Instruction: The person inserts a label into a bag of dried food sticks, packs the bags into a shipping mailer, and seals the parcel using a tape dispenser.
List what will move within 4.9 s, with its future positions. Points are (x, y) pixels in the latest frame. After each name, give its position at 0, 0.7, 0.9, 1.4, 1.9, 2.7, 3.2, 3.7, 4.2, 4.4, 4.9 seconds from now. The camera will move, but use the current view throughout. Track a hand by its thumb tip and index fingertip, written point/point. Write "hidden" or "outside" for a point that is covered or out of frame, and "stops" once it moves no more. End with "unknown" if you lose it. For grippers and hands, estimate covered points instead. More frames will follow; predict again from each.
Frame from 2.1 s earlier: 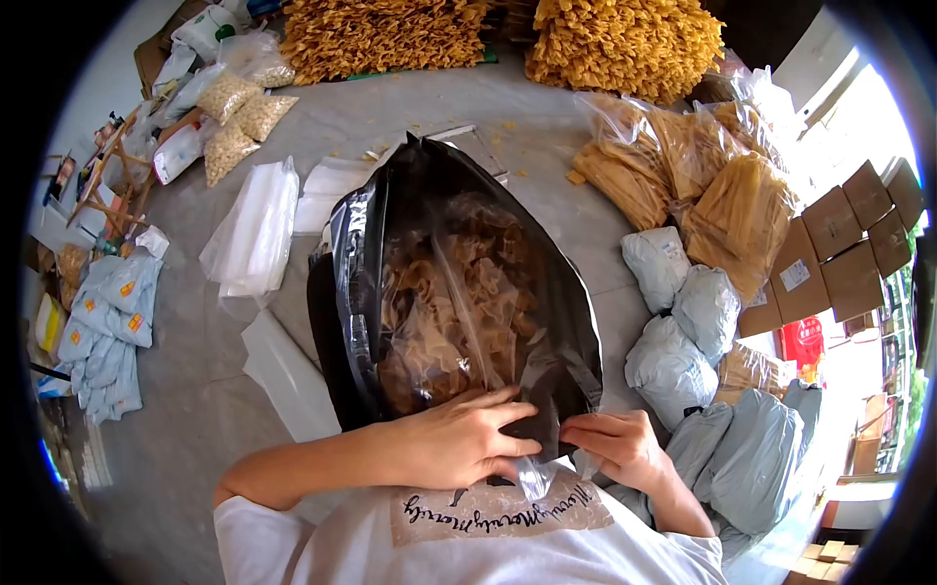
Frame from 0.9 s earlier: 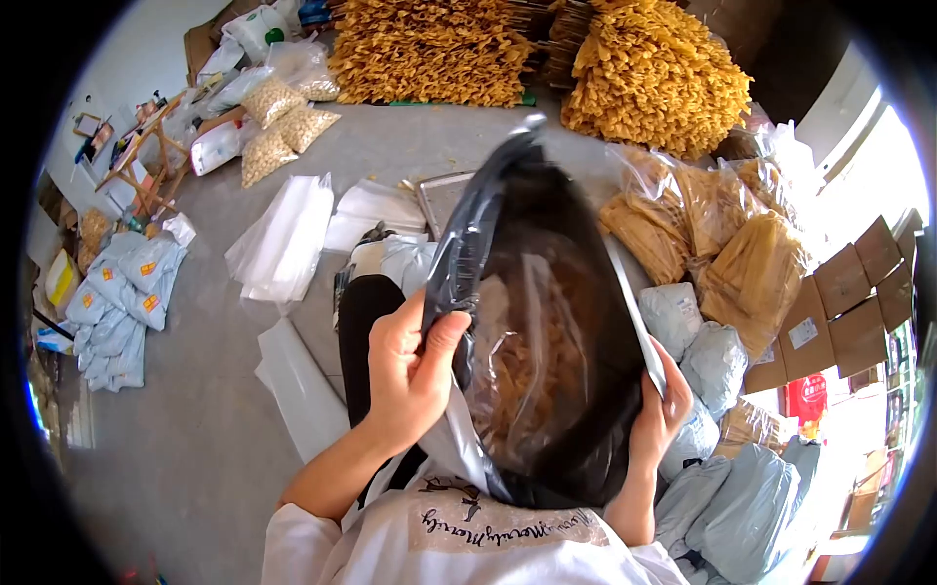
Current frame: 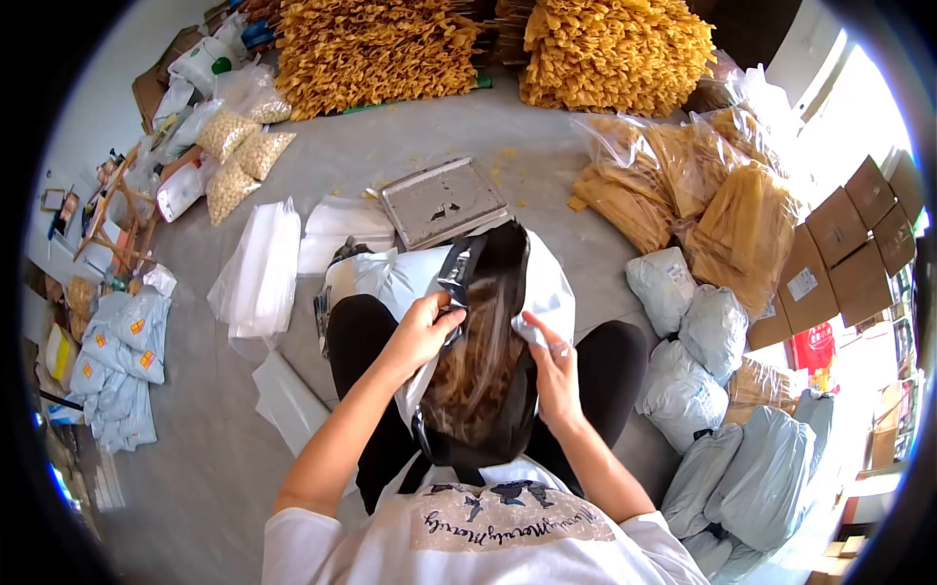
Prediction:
grey plastic shipping mailer: (490, 344) (504, 338) (502, 339) (488, 303) (478, 302) (466, 328) (469, 332) (475, 325) (474, 333) stops
thin clear adhesive liner strip: hidden hidden hidden hidden hidden hidden hidden (534, 259) (530, 267) (529, 270) (523, 279)
left hand: (463, 316)/(467, 310) (474, 367)/(464, 369) (448, 323)/(430, 337) (519, 346)/(492, 357) (500, 356)/(475, 368) (492, 382)/(491, 379) (499, 403)/(494, 401) stops
right hand: (536, 341)/(530, 316) (484, 382)/(478, 342) (492, 376)/(515, 333) (454, 369)/(445, 345) (458, 434)/(439, 409) (506, 281)/(495, 287) (532, 259)/(528, 259) (540, 267)/(545, 266) (563, 268)/(559, 269) (536, 272)/(539, 264) (525, 267)/(527, 259)

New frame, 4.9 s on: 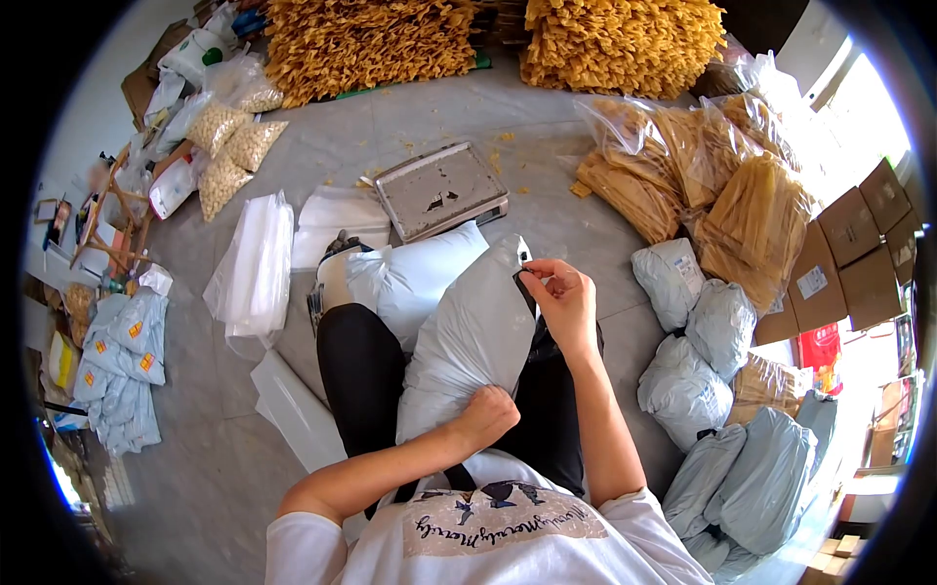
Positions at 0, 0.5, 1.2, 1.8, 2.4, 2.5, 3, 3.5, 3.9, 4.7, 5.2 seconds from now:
thin clear adhesive liner strip: (524, 288) (545, 296) hidden hidden (517, 388) (512, 422) (517, 428) (522, 433) (526, 437) (494, 412) (540, 467)
left hand: (500, 413)/(494, 410) (500, 414)/(494, 411) (499, 411)/(493, 410) (499, 421)/(493, 418) (440, 447)/(441, 432) (420, 444)/(422, 439) (447, 460)/(452, 451) (447, 457)/(447, 453) (446, 457)/(442, 454) (443, 456)/(440, 452) (461, 454)/(449, 451)
right hand: (526, 275)/(528, 265) (553, 280)/(551, 285) (522, 308)/(549, 295) (531, 306)/(544, 291) (528, 386)/(537, 376) (510, 433)/(511, 413) (445, 441)/(443, 434) (451, 434)/(451, 434) (549, 438)/(548, 423) (507, 411)/(511, 407) (590, 428)/(581, 442)

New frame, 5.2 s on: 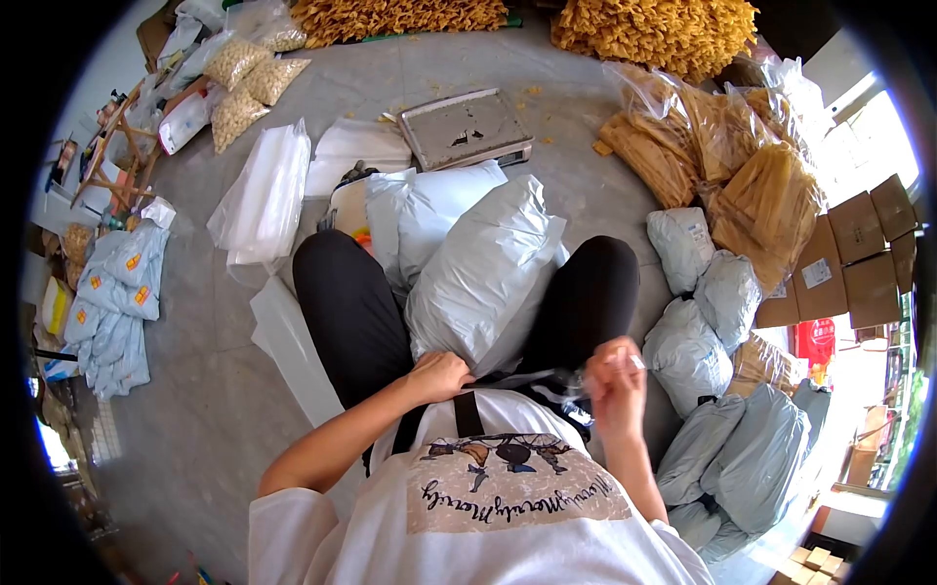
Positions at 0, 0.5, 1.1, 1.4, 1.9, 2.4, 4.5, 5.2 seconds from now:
grey plastic shipping mailer: (480, 278) (496, 269) (496, 269) (496, 269) (496, 269) (531, 273) (524, 255) (524, 255)
thin clear adhesive liner strip: (568, 386) (550, 351) (540, 203) (555, 208) (529, 331) hidden hidden hidden
left hand: (473, 383)/(460, 380) (550, 379)/(542, 259) (503, 194)/(507, 184) (515, 254)/(530, 246) (503, 296)/(520, 285) (478, 352)/(518, 348) unknown
right hand: (622, 346)/(611, 361) (553, 317)/(547, 321) (562, 179)/(546, 186) (576, 202)/(558, 200) (524, 358)/(527, 379) outside unknown

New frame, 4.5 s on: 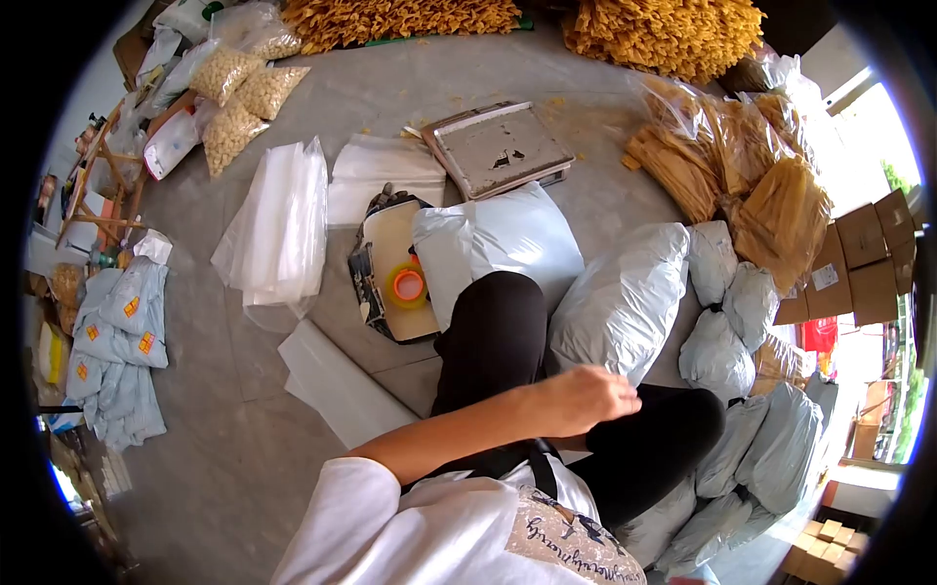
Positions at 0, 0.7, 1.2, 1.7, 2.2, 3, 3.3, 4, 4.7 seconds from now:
grey plastic shipping mailer: (622, 307) (622, 307) (622, 307) (622, 307) (631, 332) (677, 346) (677, 346) (594, 352) (635, 366)
blue and orange tape dispenser: (407, 285) (407, 283) (390, 240) (655, 383) (705, 397) (689, 404) (687, 385) (673, 401) (693, 401)

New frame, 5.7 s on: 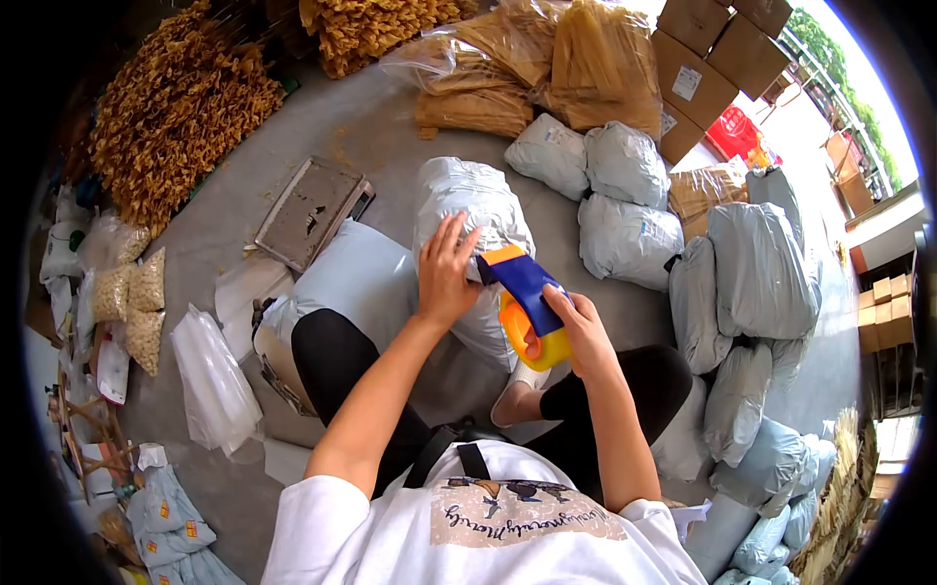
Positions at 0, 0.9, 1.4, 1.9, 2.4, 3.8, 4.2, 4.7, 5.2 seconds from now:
grey plastic shipping mailer: (473, 249) (469, 287) (467, 428) (440, 495) (320, 428) (414, 469) (436, 465) (410, 434) (380, 462)
blue and orange tape dispenser: (527, 303) (683, 408) (700, 491) (649, 468) (520, 435) (616, 529) (661, 518) (639, 529) (676, 444)
left hand: (475, 274)/(481, 231) (345, 184)/(455, 112) (293, 337)/(350, 313) (504, 530)/(564, 438) (178, 372)/(173, 356) (336, 505)/(359, 498) (451, 564)/(466, 514) (531, 521)/(561, 482) (445, 576)/(468, 559)
right hand: (550, 291)/(531, 313) (739, 442)/(708, 401) (753, 512)/(730, 472) (711, 489)/(675, 448) (639, 467)/(554, 419) (724, 575)/(679, 505) (679, 548)/(687, 505) (632, 570)/(667, 542) (697, 489)/(717, 449)

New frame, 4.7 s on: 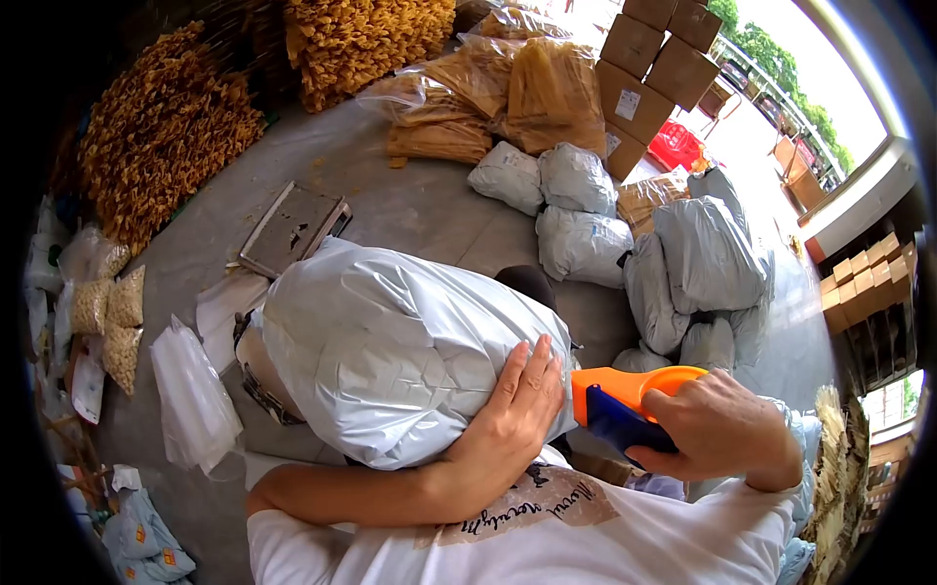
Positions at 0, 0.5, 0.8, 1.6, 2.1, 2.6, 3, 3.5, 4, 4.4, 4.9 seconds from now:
grey plastic shipping mailer: (413, 351) (393, 353) (417, 347) (336, 340) (336, 340) (385, 333) (384, 347) (375, 348) (390, 373) (393, 341) (398, 316)
blue and orange tape dispenser: (632, 409) (635, 300) (615, 224) (511, 161) (474, 145) (507, 275) (353, 340) (520, 317) (355, 204) (407, 287) (563, 284)
left hand: (530, 428)/(551, 385) (457, 484)/(480, 448) (277, 300)/(289, 283) (321, 176)/(366, 212) (224, 203)/(239, 226) (314, 339)/(319, 327) (282, 345)/(275, 302) (272, 357)/(283, 348) (204, 312)/(232, 278) (323, 410)/(244, 294) (426, 385)/(434, 309)
right hand: (641, 454)/(664, 420) (664, 325)/(671, 305) (695, 227)/(664, 206) (594, 81)/(547, 95) (567, 89)/(530, 79) (538, 243)/(530, 233) (348, 342)/(379, 331) (556, 310)/(536, 292) (406, 31)/(407, 56) (456, 239)/(437, 246) (566, 289)/(578, 266)

